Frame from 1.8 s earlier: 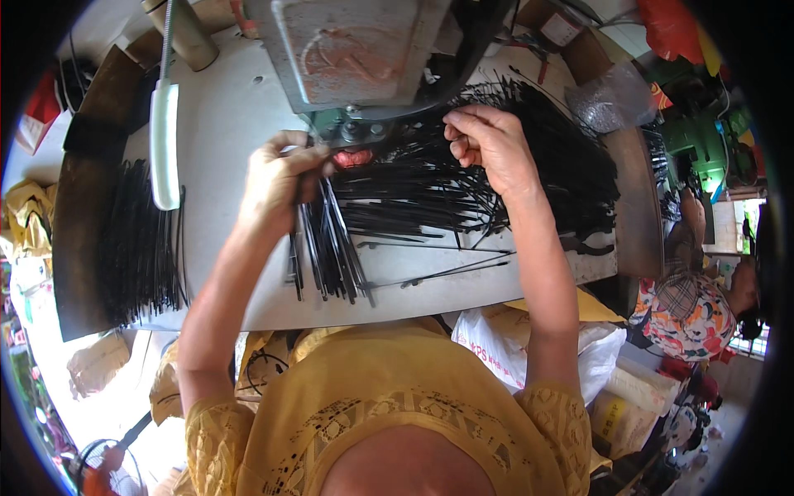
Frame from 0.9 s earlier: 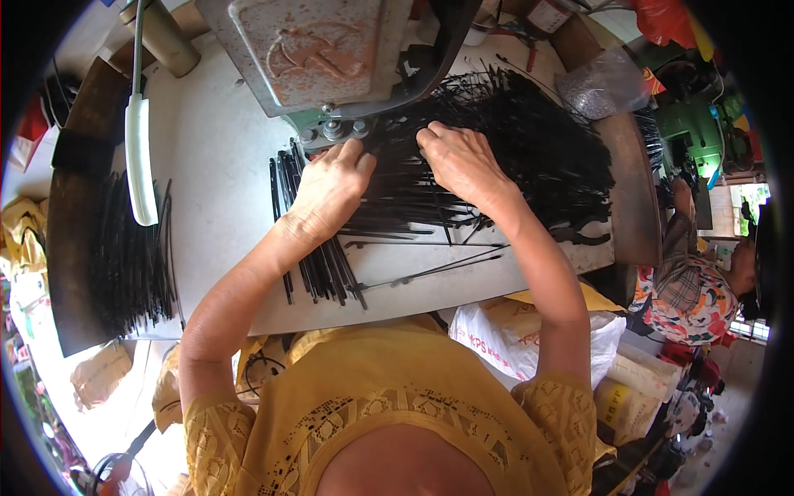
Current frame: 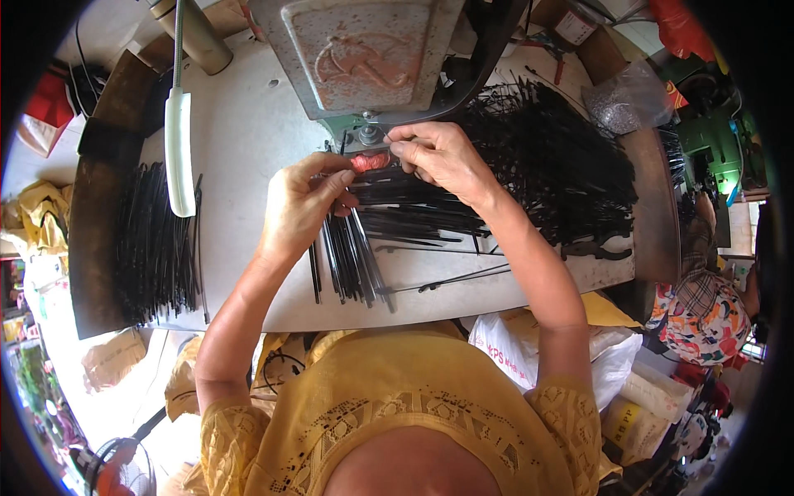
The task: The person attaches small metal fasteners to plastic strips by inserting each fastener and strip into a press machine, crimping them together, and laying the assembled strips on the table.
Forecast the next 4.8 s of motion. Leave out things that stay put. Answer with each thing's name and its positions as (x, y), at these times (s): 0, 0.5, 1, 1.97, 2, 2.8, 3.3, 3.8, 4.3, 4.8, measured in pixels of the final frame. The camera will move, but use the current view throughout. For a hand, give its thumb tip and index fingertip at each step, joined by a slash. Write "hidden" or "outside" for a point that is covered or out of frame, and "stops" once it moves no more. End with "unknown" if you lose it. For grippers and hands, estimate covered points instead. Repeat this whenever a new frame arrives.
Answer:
black strip with hinged link: (351, 156) (355, 143) (355, 138) (377, 152) (377, 154) (410, 129) (397, 127) (393, 127) (394, 150) (396, 175)
long black channel strip: (311, 246) (311, 246) (311, 246) (311, 246) (311, 246) (323, 160) (338, 151) (336, 152) (280, 196) (338, 261)
left hand: (348, 175)/(353, 167) (349, 155)/(351, 143) (347, 152)/(351, 135) (366, 174)/(366, 172) (369, 180)/(368, 180) (324, 168)/(324, 149) (338, 165)/(341, 140) (339, 165)/(344, 141) (321, 168)/(340, 138) (385, 207)/(389, 217)
right hand: (395, 146)/(392, 145) (388, 142)/(385, 152) (385, 142)/(382, 151) (382, 140)/(381, 159) (381, 140)/(380, 159) (422, 122)/(417, 121) (413, 120)/(406, 114) (411, 122)/(405, 115) (421, 124)/(415, 116) (383, 173)/(387, 168)

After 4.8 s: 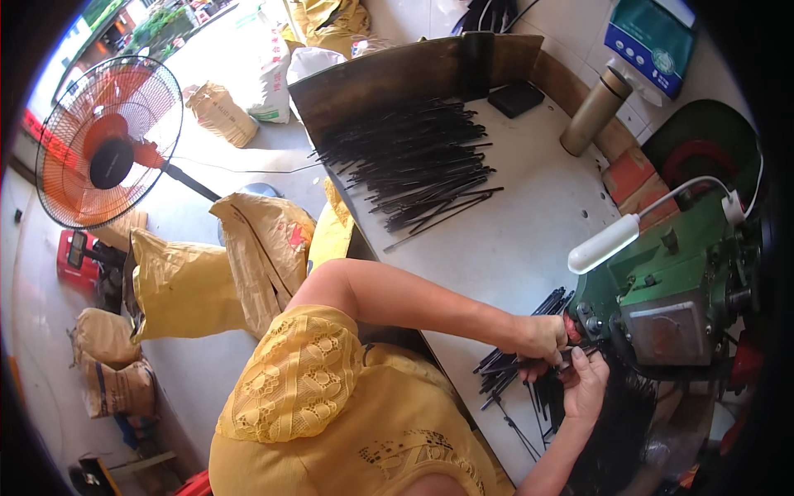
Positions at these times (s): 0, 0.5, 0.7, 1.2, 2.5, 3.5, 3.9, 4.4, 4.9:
black strip with hinged link: (581, 356) (588, 355) (589, 359) (610, 335) (605, 346) (570, 351) (569, 345) stops
long black channel strip: (527, 360) (531, 359) (534, 359) (604, 318) (606, 333) (568, 340) stops
left hand: (557, 361)/(550, 367) (561, 364)/(557, 369) (559, 359)/(556, 362) (592, 324)/(581, 336) (591, 301)/(583, 309) (579, 326)/(576, 326) (579, 322)/(583, 316) (579, 324)/(584, 319) unknown
right hand: (578, 347)/(578, 346) (596, 349)/(591, 345) (600, 356)/(594, 351) (617, 352)/(615, 343) (625, 408)/(626, 400) (614, 393)/(618, 389) (598, 334)/(590, 336) stops

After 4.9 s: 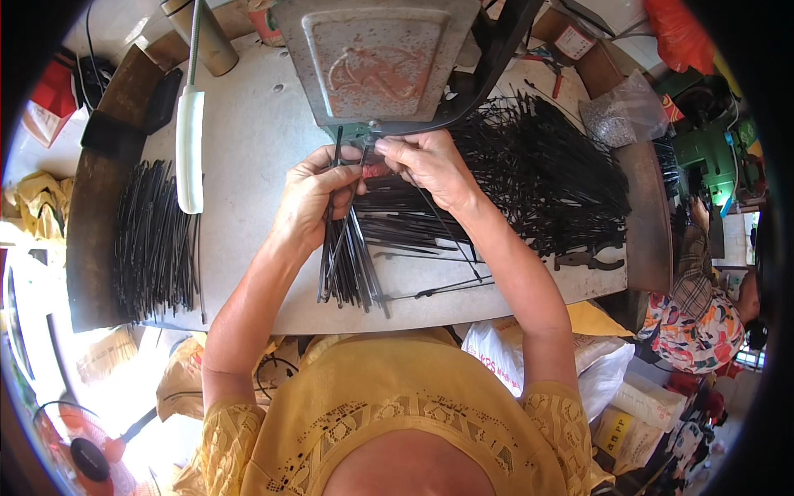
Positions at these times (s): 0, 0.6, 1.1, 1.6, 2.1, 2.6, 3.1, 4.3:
black strip with hinged link: (342, 213) (338, 215) (348, 211) (353, 214) (352, 214) (212, 229) stops
long black channel strip: (325, 211) (320, 212) (333, 211) (340, 212) (336, 210) (204, 228) stops
thin black wire rod: (438, 216) (429, 232) (400, 226) (390, 229) (366, 235) (202, 259) stops
right hand: (380, 143)/(387, 157) (386, 155)/(386, 166) (376, 143)/(373, 161) (373, 145)/(374, 164) (446, 137)/(440, 146) (469, 159)/(467, 152) (471, 161)/(470, 157) (453, 159)/(446, 147)

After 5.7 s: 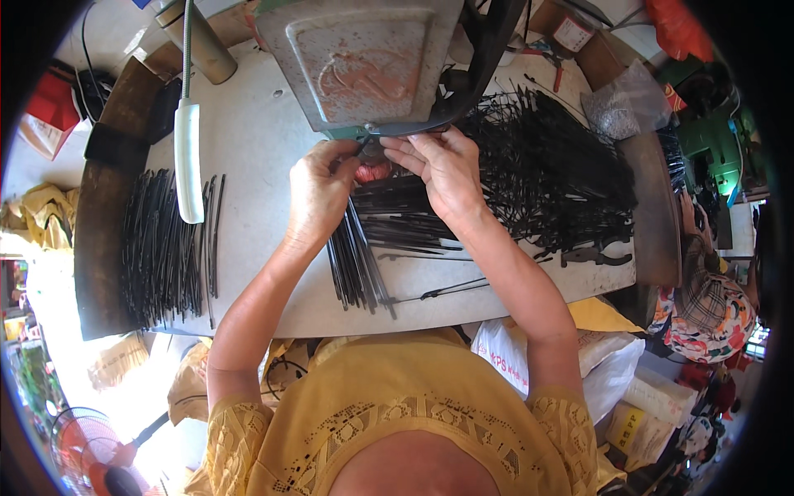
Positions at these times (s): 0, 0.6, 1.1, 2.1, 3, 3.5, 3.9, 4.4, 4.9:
black strip with hinged link: (360, 146) (371, 140) (416, 166) (414, 179) (407, 177) (367, 198) (389, 143) (383, 137) (383, 135)
long black channel strip: hidden hidden hidden (306, 193) (298, 202) (354, 235) (359, 148) (346, 143) (346, 143)
left hand: (354, 161)/(355, 150) (355, 163)/(358, 149) (386, 175)/(392, 180) (342, 169)/(337, 161) (342, 159)/(345, 146) (362, 215)/(367, 228) (374, 185)/(377, 182) (338, 135)/(347, 145) (340, 135)/(352, 146)
right hand: (415, 129)/(406, 124) (413, 129)/(407, 126) (436, 151)/(434, 152) (393, 148)/(398, 169) (384, 147)/(386, 165) (366, 162)/(363, 177) (430, 128)/(416, 131) (426, 126)/(416, 128) (423, 123)/(414, 124)

